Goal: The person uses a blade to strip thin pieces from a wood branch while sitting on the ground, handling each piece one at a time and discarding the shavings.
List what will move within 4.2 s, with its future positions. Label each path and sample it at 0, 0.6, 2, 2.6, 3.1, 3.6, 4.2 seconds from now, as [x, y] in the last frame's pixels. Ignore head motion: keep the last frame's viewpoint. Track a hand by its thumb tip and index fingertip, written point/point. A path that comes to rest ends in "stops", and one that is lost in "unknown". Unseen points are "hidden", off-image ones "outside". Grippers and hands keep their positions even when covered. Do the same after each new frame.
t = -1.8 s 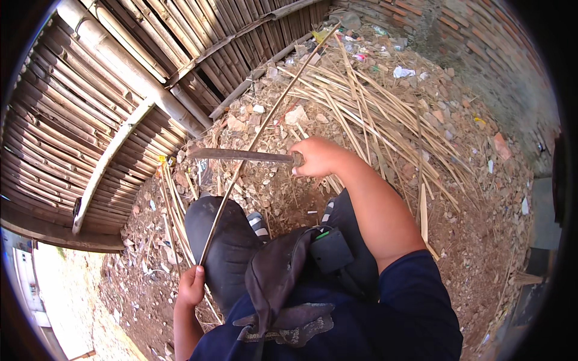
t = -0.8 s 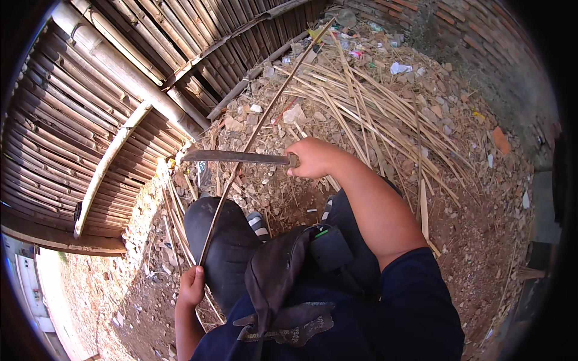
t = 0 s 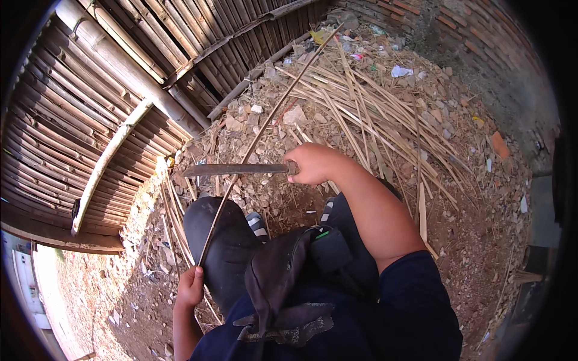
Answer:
machete: [242, 169] [246, 156] [247, 155] [244, 155] [243, 155] [259, 132] [266, 119]
long thin bamboo strip: [250, 149] [247, 146] [248, 146] [244, 145] [242, 138] [247, 146] [249, 150]
right hand: [293, 182]/[288, 164] [293, 175]/[292, 160] [296, 173]/[295, 159] [293, 174]/[292, 161] [293, 174]/[292, 161] [303, 162]/[303, 146] [302, 155]/[305, 142]

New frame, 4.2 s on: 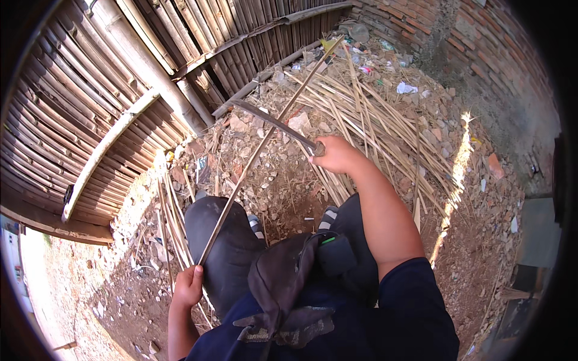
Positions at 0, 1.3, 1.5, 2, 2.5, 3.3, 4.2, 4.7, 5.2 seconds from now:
machete: [277, 124] [271, 137] [254, 165] [272, 134] [266, 143] [266, 142] [266, 145] [266, 144] [258, 163]
right hand: [310, 163]/[313, 150] [310, 171]/[313, 156] [302, 186]/[300, 171] [311, 171]/[312, 158] [309, 175]/[308, 159] [308, 177]/[309, 161] [308, 179]/[309, 166] [311, 174]/[309, 159] [310, 182]/[308, 164]

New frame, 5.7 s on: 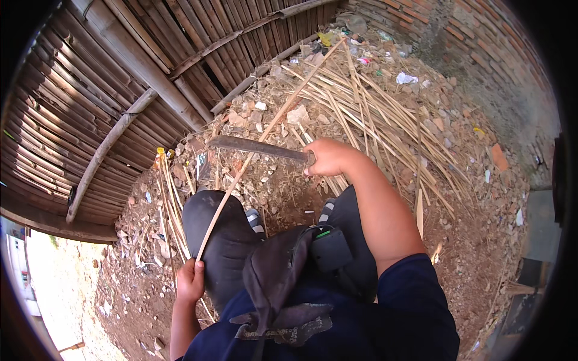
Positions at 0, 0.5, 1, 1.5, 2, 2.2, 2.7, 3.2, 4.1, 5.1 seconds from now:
machete: [262, 148] [260, 148] [259, 142] [256, 143] [248, 160] [254, 146] [251, 147] [251, 149] [252, 150] [261, 137]
right hand: [310, 171]/[307, 153] [305, 176]/[304, 156] [305, 172]/[303, 155] [303, 166]/[307, 152] [299, 168]/[302, 156] [302, 164]/[304, 152] [300, 166]/[302, 155] [298, 166]/[297, 151] [297, 170]/[297, 157] [303, 168]/[303, 154]

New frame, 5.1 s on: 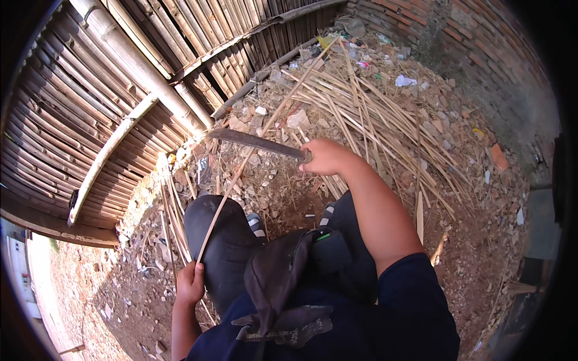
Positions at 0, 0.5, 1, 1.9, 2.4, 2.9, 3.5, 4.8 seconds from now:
machete: [260, 143] [270, 130] [257, 150] [258, 154] [258, 150] [251, 170] [245, 165] [257, 148]
long thin bamboo strip: [254, 148] [256, 148] [253, 149] [246, 147] [247, 143] [242, 150] [242, 148] [244, 145]

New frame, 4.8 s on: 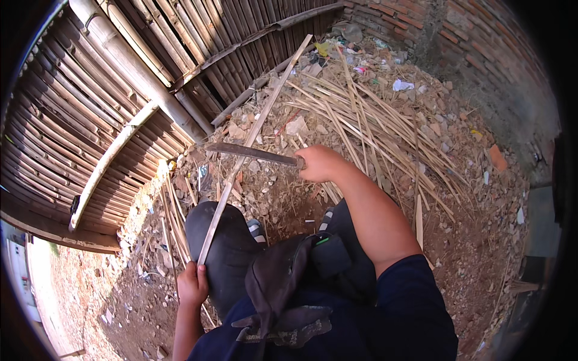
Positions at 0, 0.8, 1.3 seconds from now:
machete: [256, 154] [243, 178] [245, 178]
right hand: [304, 175]/[298, 163] [295, 188]/[288, 180] [297, 186]/[290, 179]

